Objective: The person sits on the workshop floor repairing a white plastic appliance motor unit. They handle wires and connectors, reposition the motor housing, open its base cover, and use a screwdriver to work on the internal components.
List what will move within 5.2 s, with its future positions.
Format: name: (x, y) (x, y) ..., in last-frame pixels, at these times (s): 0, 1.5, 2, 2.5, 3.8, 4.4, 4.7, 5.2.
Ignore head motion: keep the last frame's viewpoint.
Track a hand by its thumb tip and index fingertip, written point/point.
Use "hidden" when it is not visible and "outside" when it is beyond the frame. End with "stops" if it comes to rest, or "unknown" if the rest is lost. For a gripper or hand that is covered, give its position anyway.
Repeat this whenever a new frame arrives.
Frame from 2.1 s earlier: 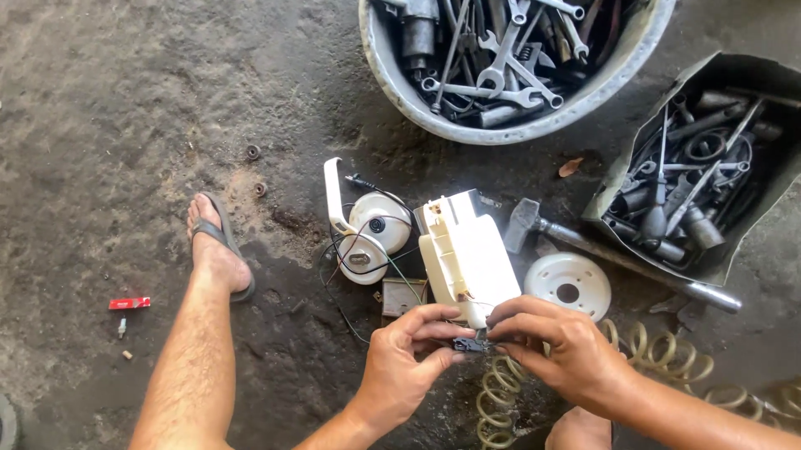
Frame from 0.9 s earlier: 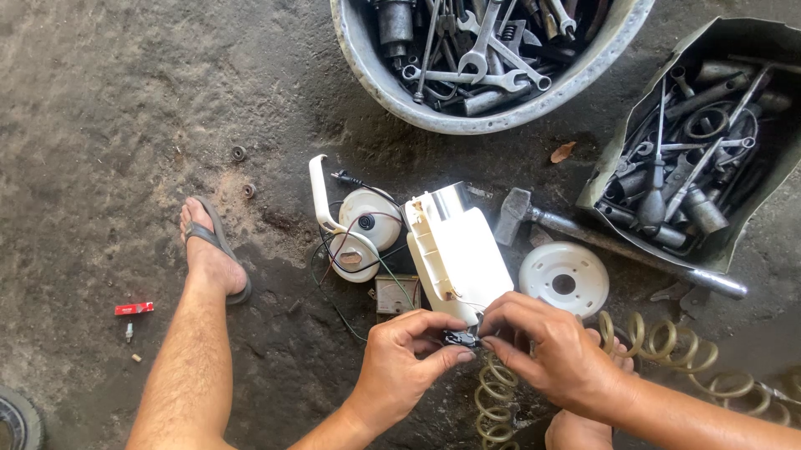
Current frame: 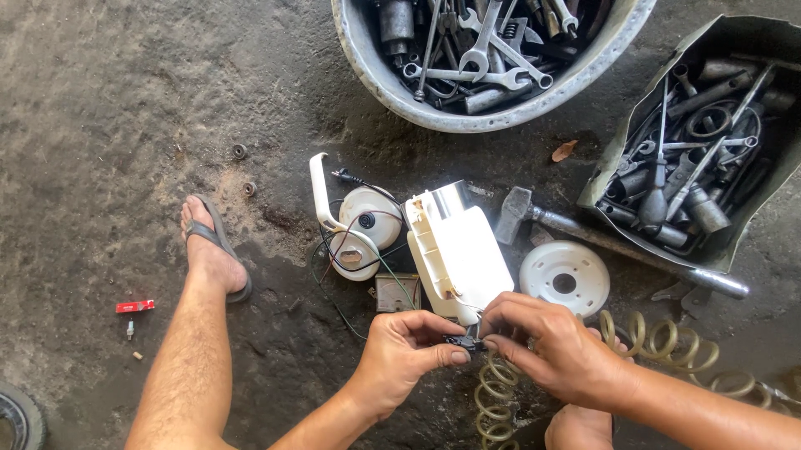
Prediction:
small black switch: (464, 341) (464, 326) (465, 325) (475, 324) (461, 311) (461, 308) (458, 309) (455, 303)
left hand: (461, 352)/(461, 333) (448, 317)/(456, 325) (446, 313)/(458, 323) (456, 331)/(458, 312) (452, 317)/(454, 300) (446, 312)/(447, 299) (453, 325)/(453, 299) (448, 318)/(447, 293)
right hand: (490, 347)/(490, 333) (484, 331)/(477, 313) (487, 327)/(472, 306) (491, 346)/(475, 314) (474, 319)/(475, 308) (472, 323)/(470, 303) (477, 320)/(471, 304) (472, 314)/(469, 304)

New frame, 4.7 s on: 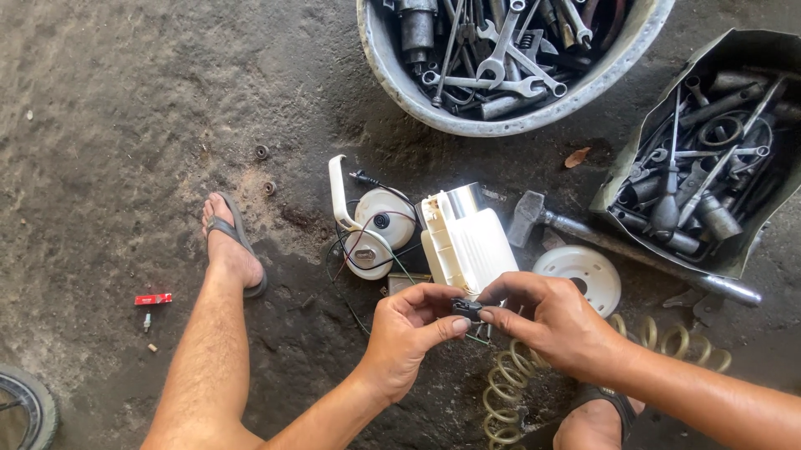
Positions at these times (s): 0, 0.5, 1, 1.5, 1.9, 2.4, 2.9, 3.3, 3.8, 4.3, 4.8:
small black switch: (467, 307) (464, 302) (444, 284) (431, 197) stops
left hand: (462, 321)/(462, 297) (458, 314)/(456, 291) (445, 296)/(445, 272) (421, 216)/(415, 185) (425, 230)/(410, 187) (469, 282)/(443, 291) (505, 335)/(473, 312) (494, 322)/(478, 327) (498, 347)/(479, 343) (455, 366)/(430, 340) (475, 277)/(468, 261)
right hand: (485, 318)/(479, 303) (480, 312)/(478, 303) (466, 294)/(463, 284) (511, 243)/(512, 228) (534, 254)/(534, 238) (532, 296)/(534, 294) (520, 310)/(502, 300) (522, 304)/(507, 289) (529, 302)/(518, 288) (457, 265)/(471, 248) (494, 234)/(505, 220)

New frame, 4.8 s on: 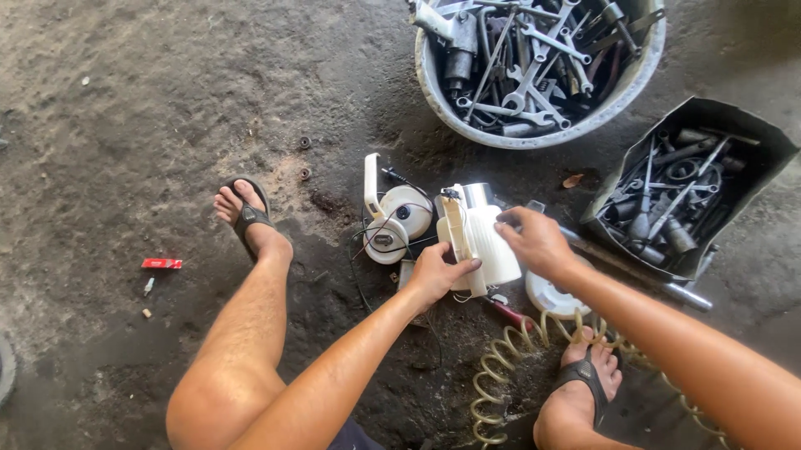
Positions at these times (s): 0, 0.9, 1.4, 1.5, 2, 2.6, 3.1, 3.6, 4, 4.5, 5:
white electric kettle body: (479, 238) (498, 271) (497, 284) (495, 282) (491, 270) (490, 272) stops
left hand: (477, 263)/(467, 256) (428, 235)/(441, 239) (431, 239)/(441, 255) (432, 235)/(441, 255) (432, 224)/(444, 251) (464, 283)/(446, 275) (462, 292)/(452, 284) (463, 293)/(453, 285) (462, 287)/(453, 273) (459, 283)/(451, 279) (456, 298)/(452, 279)
right hand: (495, 227)/(502, 221) (557, 247)/(529, 246) (534, 254)/(519, 273) (532, 253)/(516, 269) (519, 251)/(519, 246) (517, 253)/(519, 249) (498, 279)/(528, 239) (498, 281)/(524, 243) (527, 269)/(534, 252) (579, 278)/(590, 257) (574, 284)/(574, 263)

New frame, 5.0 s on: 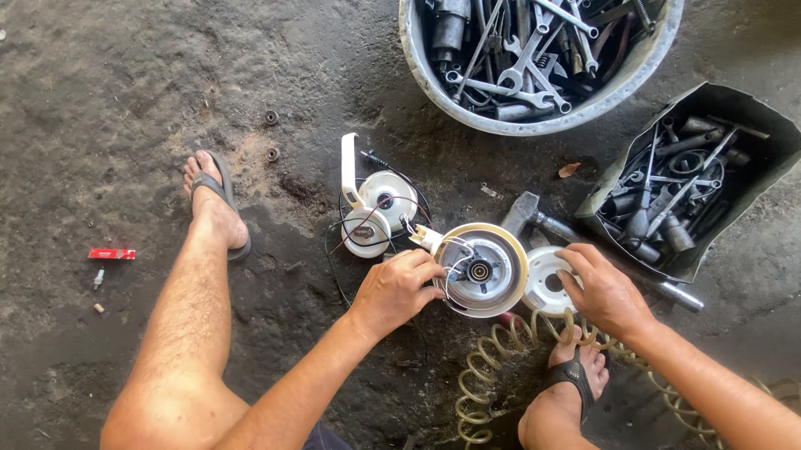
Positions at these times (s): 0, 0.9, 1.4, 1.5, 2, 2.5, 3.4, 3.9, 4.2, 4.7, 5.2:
left hand: (442, 296)/(438, 276) (444, 284)/(436, 266) (446, 293)/(438, 287) (448, 294)/(441, 288) (450, 290)/(448, 279) (448, 281)/(446, 256) (445, 283)/(434, 275) (439, 278)/(426, 267) (419, 259)/(424, 260) (413, 256)/(423, 259) (415, 250)/(424, 251)
right hand: (561, 277)/(561, 253) (496, 318)/(446, 281) (499, 310)/(457, 276) (502, 313)/(461, 270) (563, 344)/(532, 295) (567, 335)/(532, 286) (497, 338)/(467, 293) (561, 294)/(572, 247) (532, 314)/(552, 240) (533, 317)/(553, 237) (543, 324)/(579, 214)

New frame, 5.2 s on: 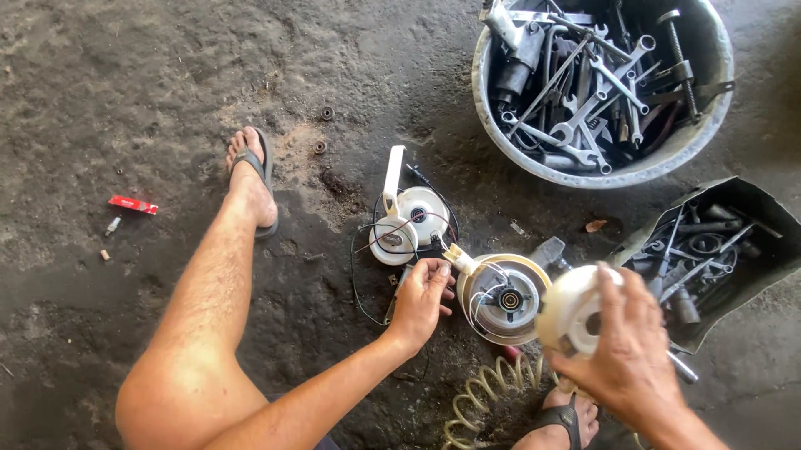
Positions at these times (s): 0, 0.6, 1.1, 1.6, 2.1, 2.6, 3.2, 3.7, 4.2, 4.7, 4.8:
white electric kettle body: (503, 297) (503, 297) (503, 297) (493, 277) (500, 283) (500, 284) (498, 286) (499, 277) (497, 263) stops
round white plastic base cover: (581, 314) (507, 301) (516, 298) (514, 303) (513, 302) (514, 303) (511, 303) (508, 306) (507, 309) (523, 315) (526, 313)
left hand: (446, 267)/(450, 270) (454, 272)/(456, 278) (482, 311)/(475, 294) (472, 294)/(467, 279) (475, 294)/(468, 276) (479, 294)/(471, 278) (475, 291)/(466, 282) (468, 294)/(460, 286) (470, 295)/(462, 286) (486, 300)/(478, 291) (487, 300)/(479, 289)
right hand: (555, 361)/(609, 265) (487, 349)/(512, 252) (487, 331)/(537, 249) (493, 356)/(540, 261) (499, 352)/(543, 257) (496, 354)/(548, 262) (503, 353)/(548, 260) (516, 363)/(558, 271) (521, 354)/(553, 272) (538, 364)/(566, 268) (541, 362)/(568, 267)

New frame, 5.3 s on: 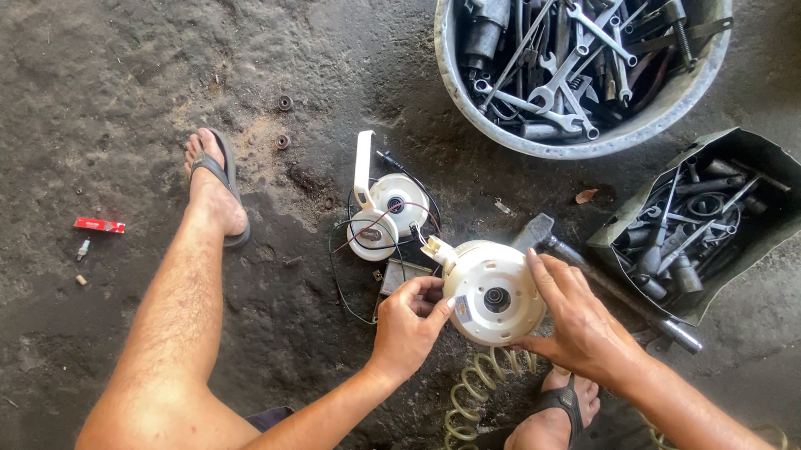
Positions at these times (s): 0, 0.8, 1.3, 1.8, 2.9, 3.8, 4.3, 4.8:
white electric kettle body: (476, 265) (479, 269) (481, 271) (479, 269) (485, 275) (503, 237) stops
round white plastic base cover: (496, 296) (496, 297) (494, 294) (490, 298) (503, 289) (550, 241) (558, 241) (556, 246)
left hand: (453, 300)/(443, 284) (453, 301)/(444, 280) (452, 299)/(444, 278) (447, 302)/(441, 280) (468, 296)/(452, 271) (529, 296)/(506, 211) (528, 293)/(509, 213) (530, 298)/(505, 217)
right hand: (514, 350)/(531, 245) (511, 353)/(529, 244) (510, 350)/(528, 242) (504, 355)/(527, 255) (508, 346)/(534, 242) (525, 293)/(581, 189) (531, 294)/(585, 191) (532, 301)/(580, 191)

